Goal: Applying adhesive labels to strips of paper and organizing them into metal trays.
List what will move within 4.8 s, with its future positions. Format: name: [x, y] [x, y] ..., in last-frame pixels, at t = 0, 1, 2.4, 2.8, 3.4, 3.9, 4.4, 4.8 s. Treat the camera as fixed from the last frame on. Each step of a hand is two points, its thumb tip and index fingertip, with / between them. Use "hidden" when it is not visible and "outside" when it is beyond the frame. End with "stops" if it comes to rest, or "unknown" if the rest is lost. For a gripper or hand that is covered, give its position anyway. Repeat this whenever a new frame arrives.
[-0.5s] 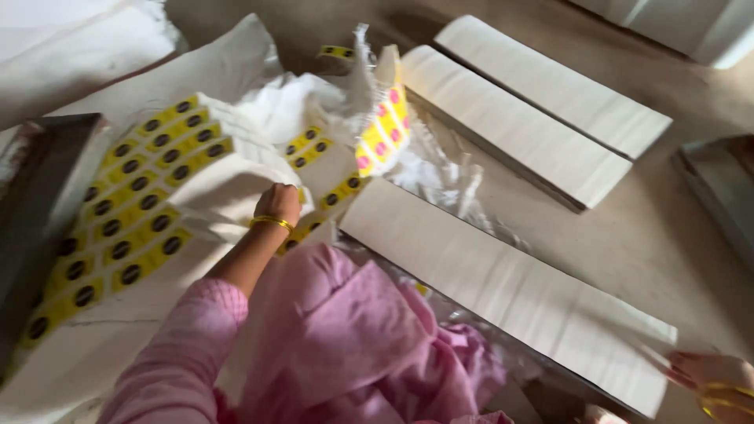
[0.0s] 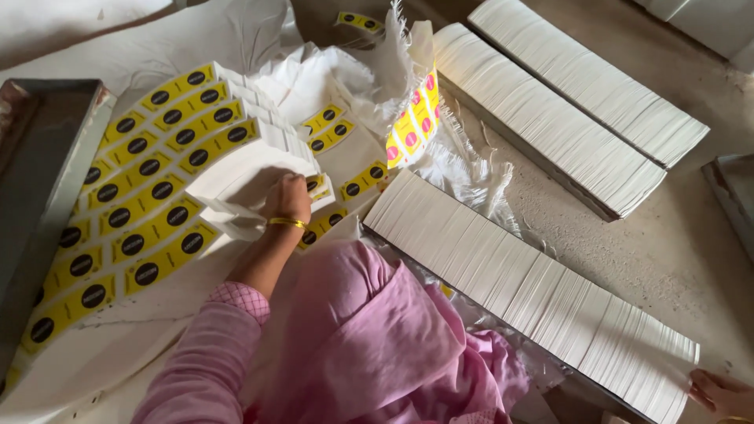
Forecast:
small bunch of yellow printed paper strips: [311, 186] [316, 189] [399, 198] [347, 294] [329, 307] [565, 340] [708, 380] [705, 384]
left hand: [306, 192]/[303, 189] [308, 189]/[307, 193] [381, 211]/[374, 203] [305, 296]/[303, 259] [312, 319]/[309, 293] [545, 312]/[566, 314] [695, 339]/[720, 292] [723, 368]/[706, 284]

